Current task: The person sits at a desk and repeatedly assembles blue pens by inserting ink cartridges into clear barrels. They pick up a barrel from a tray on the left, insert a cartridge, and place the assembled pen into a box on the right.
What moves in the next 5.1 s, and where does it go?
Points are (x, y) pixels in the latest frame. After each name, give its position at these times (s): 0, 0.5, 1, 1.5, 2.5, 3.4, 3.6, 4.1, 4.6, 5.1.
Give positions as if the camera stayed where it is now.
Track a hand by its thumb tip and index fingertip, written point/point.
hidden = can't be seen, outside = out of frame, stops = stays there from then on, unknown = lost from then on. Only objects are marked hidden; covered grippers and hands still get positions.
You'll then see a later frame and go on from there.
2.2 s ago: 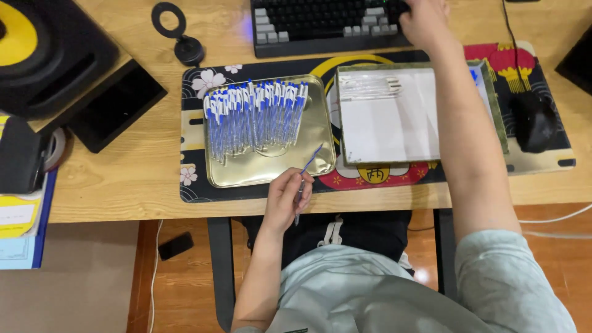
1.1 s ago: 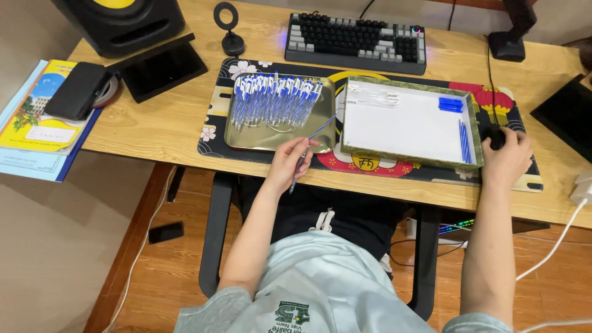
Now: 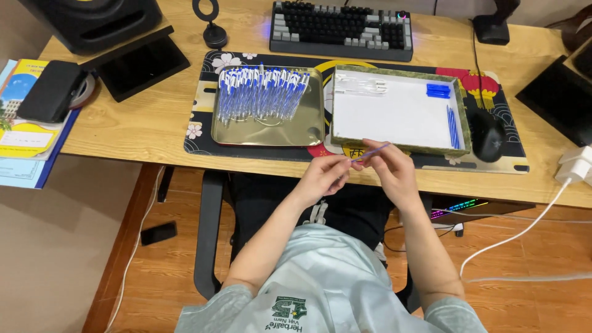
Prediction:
blue ink cartridge: (372, 153) (402, 150) (407, 158) (407, 91) hidden (364, 125) (362, 121) (365, 121) (354, 114) (355, 114)
clear pen barrel: (311, 175) (335, 184) (364, 144) (375, 77) (359, 82) (361, 95) stops
blue ink cartridge: (310, 175) (335, 184) (360, 144) (355, 124) (358, 120) (354, 137) (353, 134) (355, 135) (344, 128) (345, 128)
left hand: (348, 159)/(357, 165) (344, 151)/(354, 148) (335, 139)/(338, 132) (349, 145)/(352, 140) (351, 146)/(355, 142) (352, 151)/(355, 149) (350, 149)/(354, 148) (352, 151)/(355, 150) (344, 144)/(348, 143) (345, 144)/(348, 142)
right hand: (374, 153)/(364, 145) (393, 155)/(385, 155) (372, 149)/(372, 138) (367, 89)/(370, 85) (366, 82)/(368, 79) (367, 111)/(352, 109) (383, 110)/(371, 101) (394, 107)/(391, 105) (371, 136)/(371, 132) (349, 136)/(348, 132)

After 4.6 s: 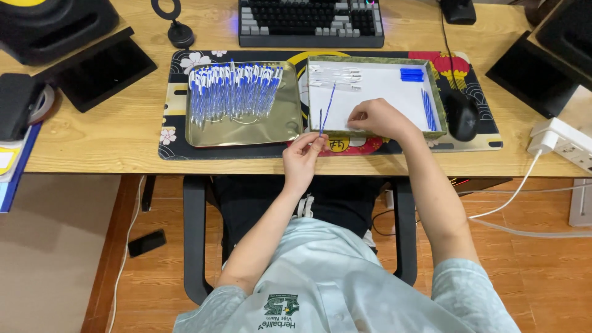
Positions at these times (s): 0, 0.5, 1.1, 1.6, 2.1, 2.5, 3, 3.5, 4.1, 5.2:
black computer mouse: (461, 116) (461, 116) (461, 116) (455, 109) (463, 109) (463, 109) (465, 104) (464, 99) (453, 102) (457, 100)
blue ink cartridge: (328, 107) (330, 107) (329, 108) (329, 110) (332, 109) (337, 115) (341, 119) (349, 123) stops
blue ink cartridge: (320, 122) (322, 121) (321, 120) (322, 118) (330, 114) (340, 115) (350, 123) stops
left hand: (322, 138)/(326, 137) (322, 138)/(326, 136) (322, 139)/(325, 137) (323, 139)/(326, 136) (325, 142)/(328, 139) (329, 145)/(333, 143) (332, 147)/(337, 148) (336, 150)/(339, 150) stops
right hand: (348, 127)/(348, 123) (326, 129)/(325, 125) (452, 88)/(449, 89) (447, 115)/(463, 95) (456, 114)/(470, 100) (457, 113)/(472, 99) (457, 109)/(472, 93) (455, 105)/(471, 89) (448, 106)/(458, 89) (452, 104)/(463, 89)

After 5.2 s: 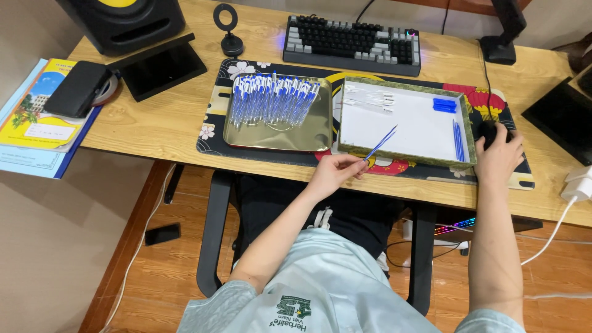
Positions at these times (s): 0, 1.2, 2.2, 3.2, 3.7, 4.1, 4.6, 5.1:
black computer mouse: (489, 135) (494, 135) (505, 145) (506, 154) stops
blue ink cartridge: (380, 143) (375, 138) (368, 142) (366, 145) (450, 123) (448, 131) (442, 116) (446, 104)
blue ink cartridge: (382, 145) (381, 145) (367, 144) (369, 146) (452, 133) (453, 134) hidden hidden
left hand: (364, 166)/(367, 165) (360, 164)/(363, 159) (363, 165)/(365, 159) (363, 167)/(364, 160) (362, 166)/(366, 156) (361, 165)/(365, 157) (358, 162)/(364, 159) (317, 105)/(314, 98)
right hand: (484, 139)/(497, 126) (485, 139)/(499, 127) (495, 148)/(511, 137) (362, 155)/(356, 149) (448, 127)/(451, 120) (450, 141)/(453, 136) (447, 125)/(446, 126) (448, 114)/(446, 116)

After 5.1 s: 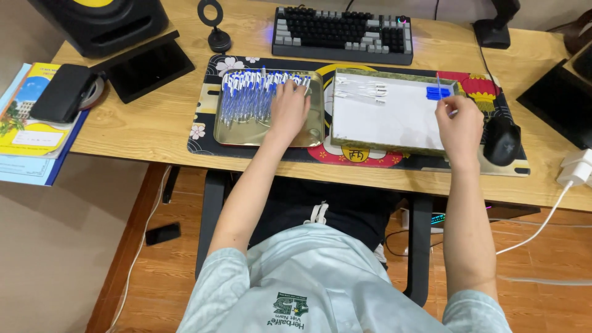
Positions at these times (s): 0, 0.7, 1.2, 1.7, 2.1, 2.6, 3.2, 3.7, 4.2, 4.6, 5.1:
blue ink cartridge: (439, 93) (389, 118) (378, 133) (373, 160) (383, 155) (367, 167) (353, 184) (362, 170) (358, 164) (374, 163) (372, 167)
clear pen barrel with white clip: hidden hidden (320, 125) (349, 160) (340, 159) (334, 169) (329, 161) (337, 170) (336, 174) (337, 169) (336, 175)
blue pen plunger: hidden hidden (329, 115) (358, 147) (345, 144) (334, 145) (314, 147) (329, 156) (334, 151) (347, 158) (350, 161)
left hand: (309, 99)/(306, 92) (297, 103)/(295, 99) (312, 133)/(316, 119) (342, 170)/(351, 162) (335, 162)/(341, 155) (338, 163)/(338, 148) (330, 160)/(326, 148) (340, 171)/(334, 155) (342, 171)/(334, 155) (345, 174)/(340, 160) (343, 175)/(343, 161)
right hand: (442, 103)/(440, 105) (385, 121)/(387, 114) (374, 131)/(375, 130) (371, 160)/(372, 157) (382, 157)/(382, 152) (362, 168)/(365, 164) (344, 175)/(342, 176) (348, 167)/(347, 164) (358, 162)/(357, 157) (364, 165)/(355, 162) (350, 167)/(351, 162)

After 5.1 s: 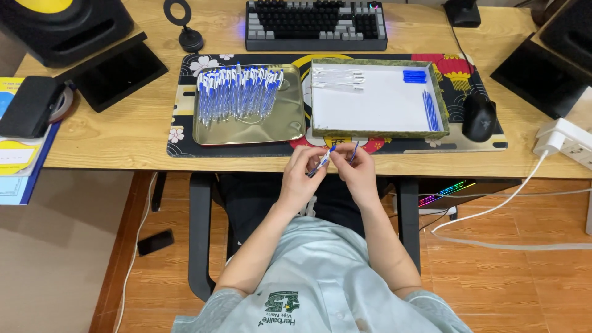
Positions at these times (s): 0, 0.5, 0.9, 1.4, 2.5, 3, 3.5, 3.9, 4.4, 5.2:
blue ink cartridge: (354, 153) (360, 152) (373, 150) (381, 150) (367, 160) (401, 106) (430, 62) (424, 61) (468, 57) (316, 140)
clear pen barrel with white clip: (320, 164) (323, 165) (325, 166) (327, 164) (313, 159) (305, 158) (292, 154) (293, 152) (294, 155) (299, 159)
blue pen plunger: (332, 149) (337, 150) (346, 149) (350, 149) (337, 156) (331, 160) (414, 69) hidden hidden hidden
left hand: (327, 163)/(326, 149) (326, 164)/(330, 151) (333, 165)/(335, 152) (334, 167)/(337, 152) (327, 161)/(327, 154) (320, 158)/(319, 152) (296, 142)/(307, 145) (296, 142)/(307, 146) (301, 145)/(309, 147) (313, 158)/(313, 158)
right hand: (333, 154)/(334, 149) (336, 154)/(337, 150) (347, 149)/(348, 146) (354, 149)/(354, 144) (338, 157)/(337, 149) (331, 162)/(327, 156) (421, 69)/(423, 69) (424, 67)/(432, 63) (456, 58)/(450, 78) (389, 106)/(387, 98)

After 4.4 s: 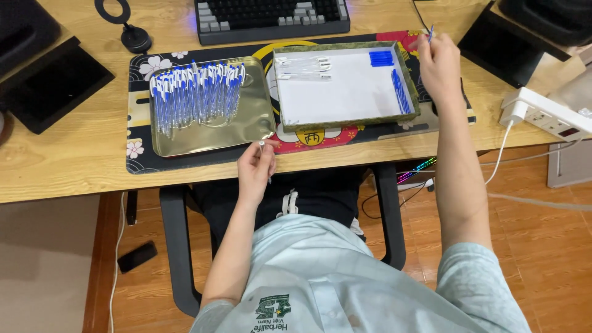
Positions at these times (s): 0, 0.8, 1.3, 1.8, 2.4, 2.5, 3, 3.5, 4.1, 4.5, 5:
black computer mouse: (449, 95) (449, 95) (449, 95) (449, 95) (449, 95) (449, 95) (444, 84) (450, 88) (452, 105) stops
blue ink cartridge: (431, 35) (286, 138) (272, 129) (272, 129) (275, 130) (275, 130) (276, 130) (275, 129) (281, 132) (318, 158) (323, 154)
clear pen barrel with white clip: (265, 158) (271, 160) (261, 155) (261, 155) (264, 155) (263, 154) (264, 156) (264, 154) (269, 158) (299, 178) (284, 177)
left hand: (270, 146)/(279, 147) (285, 157)/(286, 157) (274, 150)/(280, 154) (274, 150)/(280, 155) (275, 151)/(282, 155) (276, 150)/(282, 155) (276, 150)/(284, 152) (277, 150)/(284, 152) (283, 154)/(289, 155) (314, 175)/(317, 175) (282, 166)/(301, 174)
right hand: (419, 37)/(415, 58) (357, 96)/(353, 87) (392, 79)/(403, 79) (395, 78)/(400, 82) (395, 46)/(395, 41) (411, 39)/(410, 35) (435, 87)/(453, 71) (443, 93)/(456, 79) (425, 97)/(419, 90) (323, 158)/(317, 153) (312, 160)/(307, 158)

